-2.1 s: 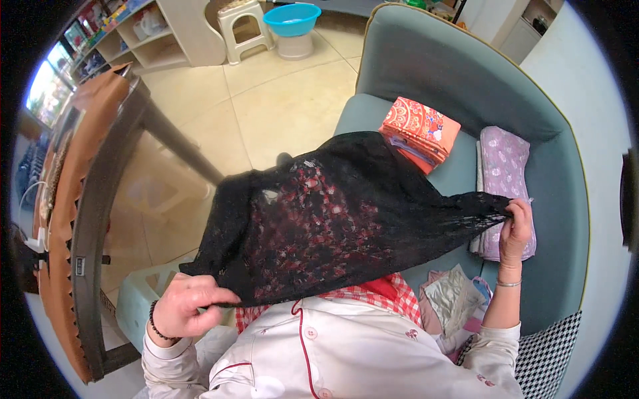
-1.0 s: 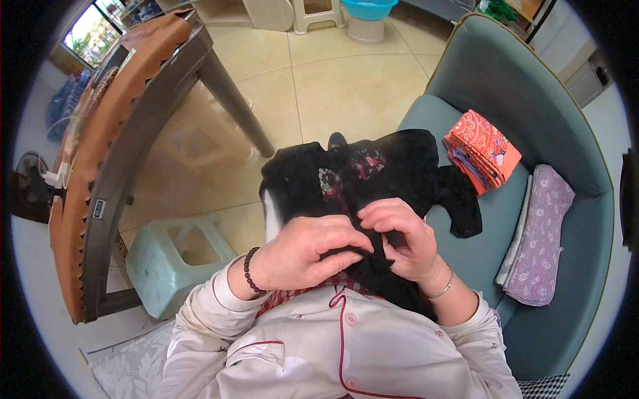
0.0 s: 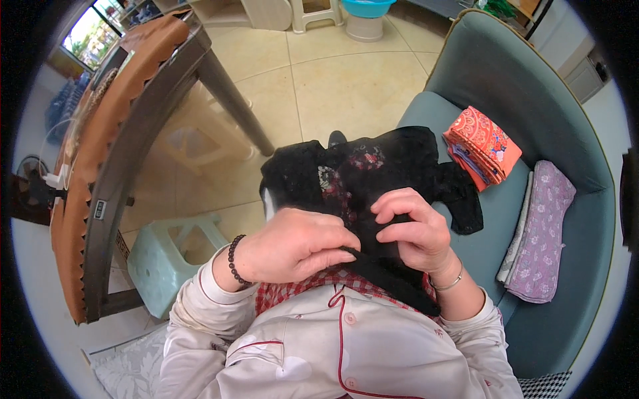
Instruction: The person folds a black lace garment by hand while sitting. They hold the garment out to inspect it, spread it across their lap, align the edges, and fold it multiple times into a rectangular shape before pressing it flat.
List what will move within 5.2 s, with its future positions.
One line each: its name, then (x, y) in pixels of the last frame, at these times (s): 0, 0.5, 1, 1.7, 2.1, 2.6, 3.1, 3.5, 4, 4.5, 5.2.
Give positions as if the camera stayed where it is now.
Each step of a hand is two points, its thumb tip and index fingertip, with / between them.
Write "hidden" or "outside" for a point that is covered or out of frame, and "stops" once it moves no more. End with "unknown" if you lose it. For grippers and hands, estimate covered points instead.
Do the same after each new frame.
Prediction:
black lace garment: (363, 188) (370, 185) (369, 184) (363, 200) (359, 205) (367, 209) (374, 206) (385, 202) (383, 202) (376, 199) (368, 194)
left hand: (348, 263)/(353, 253) (354, 258)/(360, 244) (355, 260)/(357, 250) (313, 255)/(321, 240) (287, 251)/(291, 241) (317, 269)/(329, 269) (351, 276)/(365, 277) (343, 219)/(354, 207) (325, 213)/(331, 204) (335, 282)/(347, 272) (374, 307)/(397, 277)
right hand: (390, 233)/(382, 235) (375, 243)/(372, 239) (374, 258)/(373, 253) (404, 250)/(404, 231) (404, 288)/(394, 269) (403, 305)/(380, 297) (413, 294)/(394, 288) (413, 260)/(412, 230) (410, 270)/(416, 259) (383, 294)/(394, 240) (386, 309)/(376, 287)

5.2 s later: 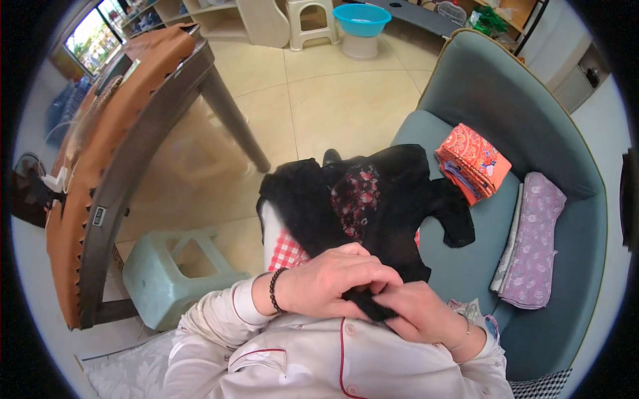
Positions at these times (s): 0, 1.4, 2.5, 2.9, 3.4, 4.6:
black lace garment: (365, 209) (388, 227) (386, 208) (377, 201) (392, 213) (401, 240)
left hand: (373, 314)/(394, 285) (332, 205)/(332, 201) (371, 216)/(374, 209) (368, 244)/(371, 237) (360, 254)/(365, 232) (347, 236)/(359, 206)
right hand: (384, 317)/(374, 296) (491, 294)/(492, 295) (394, 172)/(393, 171) (376, 230)/(371, 226) (384, 251)/(385, 239) (460, 234)/(459, 222)

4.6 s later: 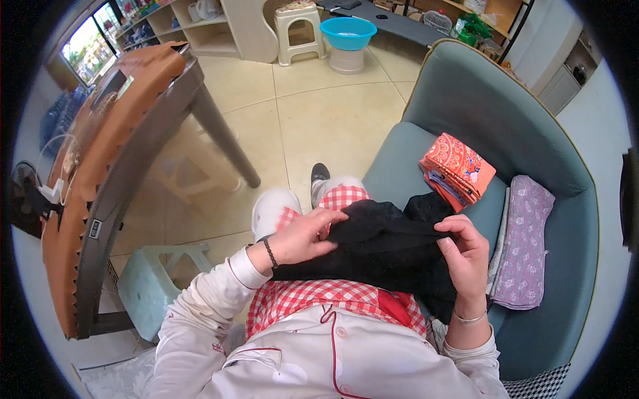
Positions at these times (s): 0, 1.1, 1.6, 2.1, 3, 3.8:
black lace garment: (384, 249) (386, 232) (371, 250) (384, 243) (370, 243) (399, 232)
left hand: (332, 247)/(343, 218) (353, 266)/(359, 259) (306, 260)/(317, 258) (329, 240)/(335, 236) (328, 237)/(328, 222) (273, 203)/(275, 199)
right hand: (441, 241)/(439, 230) (372, 276)/(372, 264) (402, 209)/(400, 201) (486, 216)/(485, 214) (399, 212)/(404, 212) (525, 195)/(520, 180)

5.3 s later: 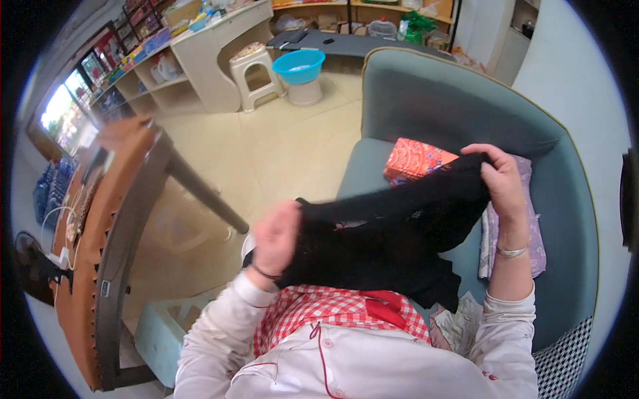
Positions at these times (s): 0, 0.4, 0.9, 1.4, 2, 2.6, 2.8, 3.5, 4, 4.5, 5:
black lace garment: (379, 239) (354, 221) (360, 238) (351, 250) (356, 250) (348, 240) (340, 229) (343, 233) (251, 80) (104, 50) (334, 166)
left hand: (294, 211)/(296, 207) (235, 169)/(248, 175) (261, 213)/(263, 208) (305, 221)/(319, 213) (299, 225)/(315, 219) (244, 216)/(257, 218) (240, 212)/(256, 208) (260, 232)/(253, 225) unknown
right hand: (479, 167)/(465, 152) (455, 153)/(439, 159) (427, 142)/(412, 157) (362, 177)/(346, 194) (366, 200)/(362, 203) (438, 145)/(437, 156) (447, 121)/(446, 132) (440, 96)/(448, 108) unknown

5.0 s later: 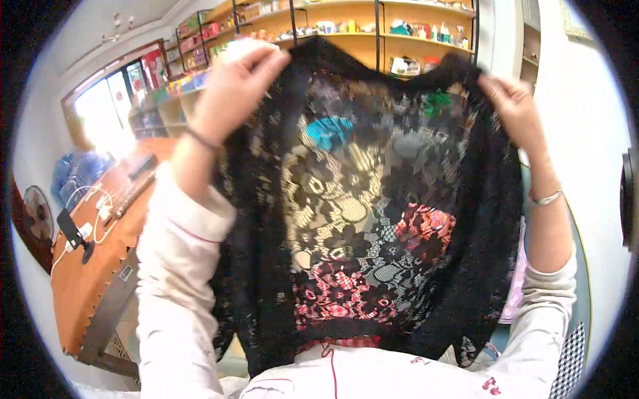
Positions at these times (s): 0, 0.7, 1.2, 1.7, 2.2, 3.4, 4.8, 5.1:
black lace garment: (367, 204) (372, 284) (362, 293) (357, 273) (349, 282) (348, 283) (356, 287) (367, 301)
left hand: (285, 59)/(278, 57) (336, 218)/(332, 219) (333, 244)/(328, 238) (315, 317)/(315, 310) (348, 299)/(353, 289) (316, 310)/(323, 301) (334, 335)/(343, 328) (336, 286)/(339, 281)
right hand: (482, 81)/(480, 85) (409, 208)/(412, 209) (390, 229)/(390, 221) (327, 279)/(329, 272) (358, 261)/(357, 260) (348, 329)/(346, 322) (396, 299)/(395, 297) (446, 293)/(460, 284)

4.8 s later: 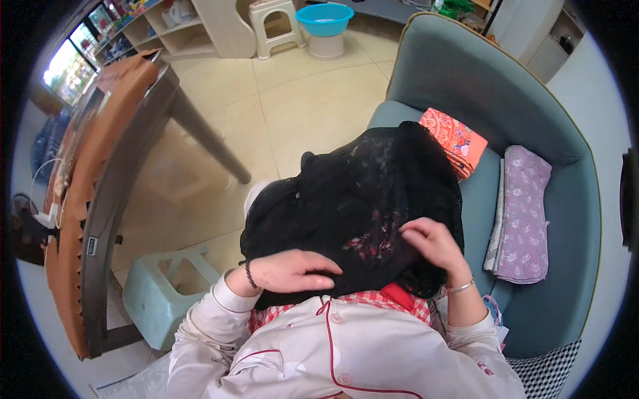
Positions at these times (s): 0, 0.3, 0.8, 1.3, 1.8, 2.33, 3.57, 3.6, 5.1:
black lace garment: (359, 214) (368, 216) (372, 203) (341, 216) (337, 216) (339, 216) (320, 229) (320, 228) (340, 218)
left hand: (329, 286)/(340, 272) (333, 211)/(336, 202) (368, 251)/(374, 222) (310, 221)/(325, 226) (306, 212)/(315, 203) (305, 247)/(317, 230) (254, 297)/(267, 280) (254, 299)/(266, 284) (326, 181)/(318, 157)
right hand: (407, 235)/(405, 230) (457, 225)/(473, 218) (459, 231)/(457, 221) (291, 268)/(293, 238) (315, 297)/(297, 268) (297, 307)/(273, 277) (364, 137)/(362, 141) (364, 135)/(361, 138) (384, 142)/(377, 130)

